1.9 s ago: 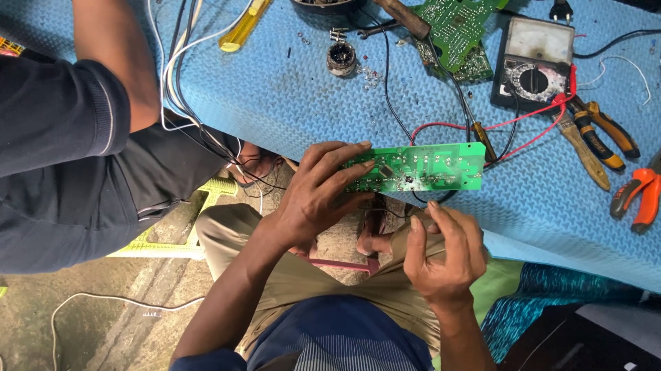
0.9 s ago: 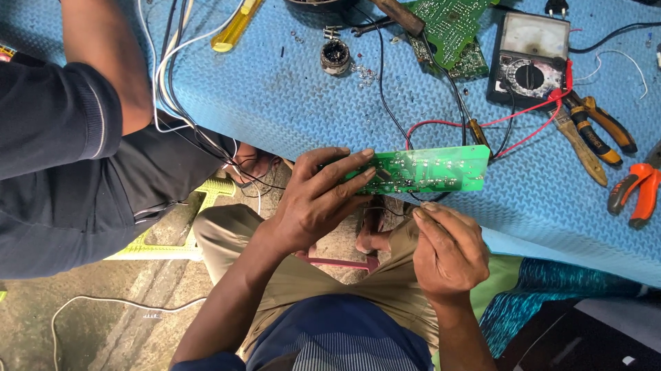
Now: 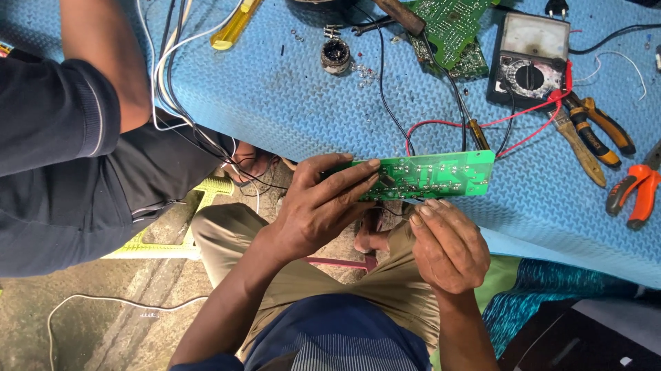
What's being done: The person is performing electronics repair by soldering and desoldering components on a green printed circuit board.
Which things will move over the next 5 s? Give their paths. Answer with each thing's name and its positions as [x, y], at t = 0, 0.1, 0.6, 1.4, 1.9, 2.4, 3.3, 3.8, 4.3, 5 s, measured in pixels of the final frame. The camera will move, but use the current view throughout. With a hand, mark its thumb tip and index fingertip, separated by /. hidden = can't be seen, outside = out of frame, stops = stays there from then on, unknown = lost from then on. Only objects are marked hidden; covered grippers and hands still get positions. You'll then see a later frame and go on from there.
long narrow green circuit board: [410, 177] [410, 178] [412, 177] [410, 174] [410, 168] [413, 173] [408, 162] [412, 164] [414, 164] [410, 171]
left hand: [374, 198]/[380, 178] [375, 198]/[381, 179] [376, 198]/[383, 176] [377, 197]/[383, 173] [376, 198]/[369, 162] [380, 202]/[372, 164] [373, 205]/[362, 155] [376, 206]/[366, 155] [377, 202]/[366, 159] [373, 197]/[371, 170]
right hand: [416, 216]/[408, 217] [415, 214]/[408, 218] [415, 214]/[409, 217] [432, 199]/[412, 210] [430, 203]/[440, 210] [415, 206]/[413, 198] [405, 205]/[414, 189] [404, 198]/[406, 189] [417, 206]/[423, 200] [428, 204]/[426, 206]

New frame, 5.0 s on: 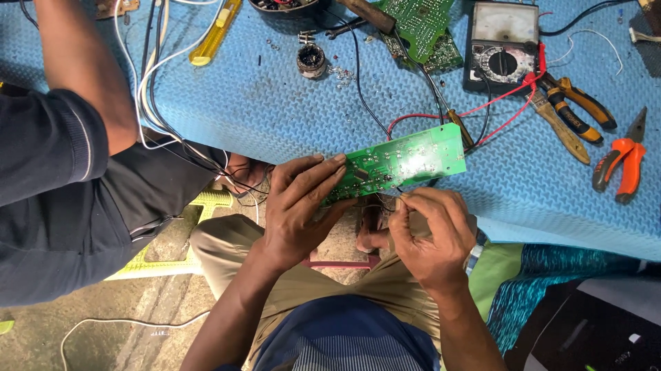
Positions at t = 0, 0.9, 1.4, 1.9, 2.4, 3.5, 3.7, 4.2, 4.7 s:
left hand: [355, 195]/[347, 169] [362, 197]/[353, 169] [365, 195]/[356, 169] [368, 196]/[363, 174] [367, 197]/[362, 174] [365, 198]/[361, 176] [364, 201]/[360, 177] [365, 200]/[360, 177] [361, 200]/[354, 176]
right hand: [408, 197]/[406, 199] [412, 192]/[416, 193] [404, 193]/[413, 189] [405, 183]/[418, 180] [408, 188]/[404, 186] [405, 193]/[406, 189] [401, 196]/[415, 193] [402, 202]/[407, 195] [411, 195]/[418, 187]

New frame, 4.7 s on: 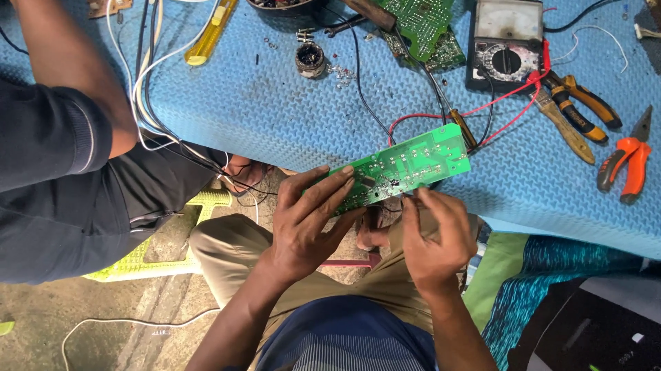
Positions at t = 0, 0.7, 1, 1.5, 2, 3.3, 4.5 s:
long narrow green circuit board: [389, 172] [388, 177] [386, 176] [388, 179] [388, 185] [388, 190] [384, 192]
left hand: [362, 204]/[355, 180] [363, 208]/[357, 184] [361, 209]/[353, 187] [362, 208]/[358, 186] [362, 212]/[360, 192] [363, 219]/[359, 200] [357, 220]/[355, 199]
right hand: [413, 198]/[420, 190] [404, 205]/[403, 202] [398, 209]/[405, 203] [416, 202]/[393, 203] [397, 212]/[396, 214] [388, 224]/[395, 223] [393, 225]/[394, 214]

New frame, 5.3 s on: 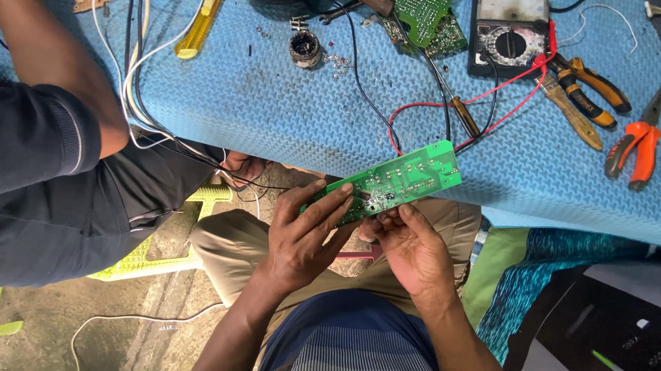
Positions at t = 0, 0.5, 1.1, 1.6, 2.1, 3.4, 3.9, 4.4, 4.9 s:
long narrow green circuit board: [382, 187] [383, 186] [387, 187] [387, 188] [389, 191] [374, 210] [369, 209] [362, 192] [371, 156]
left hand: [357, 218]/[354, 197] [360, 216]/[357, 196] [362, 218]/[353, 197] [362, 220]/[357, 200] [363, 221]/[361, 199] [334, 178]/[334, 181] [312, 162]/[320, 173] [337, 146]/[328, 119] [351, 117]/[350, 112]
right hand: [403, 208]/[393, 211] [405, 213]/[410, 204] [425, 215]/[416, 222] [417, 218]/[398, 220] [404, 221]/[397, 222] [405, 226]/[418, 207] [396, 228]/[411, 208] [388, 216]/[393, 203] [382, 178]/[390, 167]

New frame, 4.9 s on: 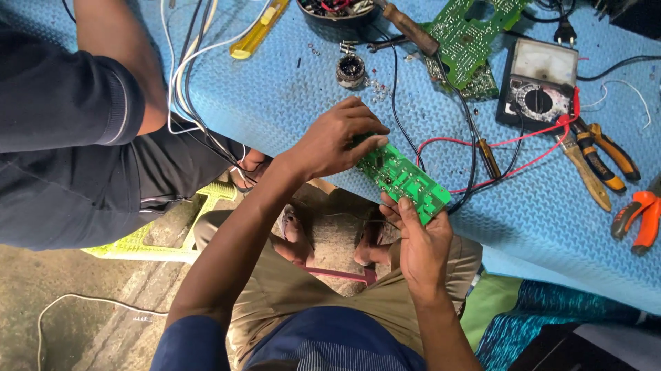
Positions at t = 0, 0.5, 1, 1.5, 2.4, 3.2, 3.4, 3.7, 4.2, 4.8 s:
long narrow green circuit board: [397, 177] [394, 169] [383, 157] [373, 140] stops
wooden-handled soldering iron: [405, 25] [405, 25] [405, 25] [405, 25] [415, 43] [400, 43] [399, 42] [397, 43] [398, 47] [427, 67]
left hand: [386, 139]/[385, 134] [385, 142]/[384, 135] [366, 125]/[364, 124] [351, 110]/[351, 109] [361, 117]/[363, 111] [361, 116]/[361, 110] [360, 117]/[359, 111] [358, 116]/[356, 111] [356, 117]/[354, 111] [354, 115]/[351, 114]
right hand: [403, 200]/[411, 192] [402, 188]/[404, 186] [411, 210]/[407, 207] [426, 81]/[427, 77] [420, 54]/[406, 41] [404, 50]/[391, 42] [403, 48]/[394, 43] [400, 51]/[390, 45] [405, 53]/[392, 48] [434, 78]/[425, 58]

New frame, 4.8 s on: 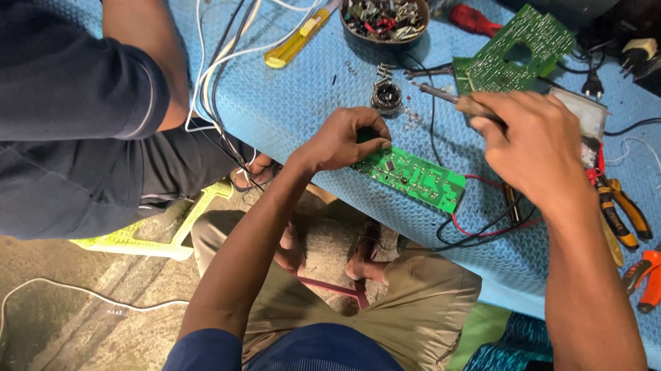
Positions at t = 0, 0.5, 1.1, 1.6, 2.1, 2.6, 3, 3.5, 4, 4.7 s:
wooden-handled soldering iron: [471, 107] [444, 203] [430, 205] stops
right hand: [478, 120]/[472, 99] [450, 220]/[452, 201] [434, 222]/[437, 203] [425, 223]/[430, 206] stops

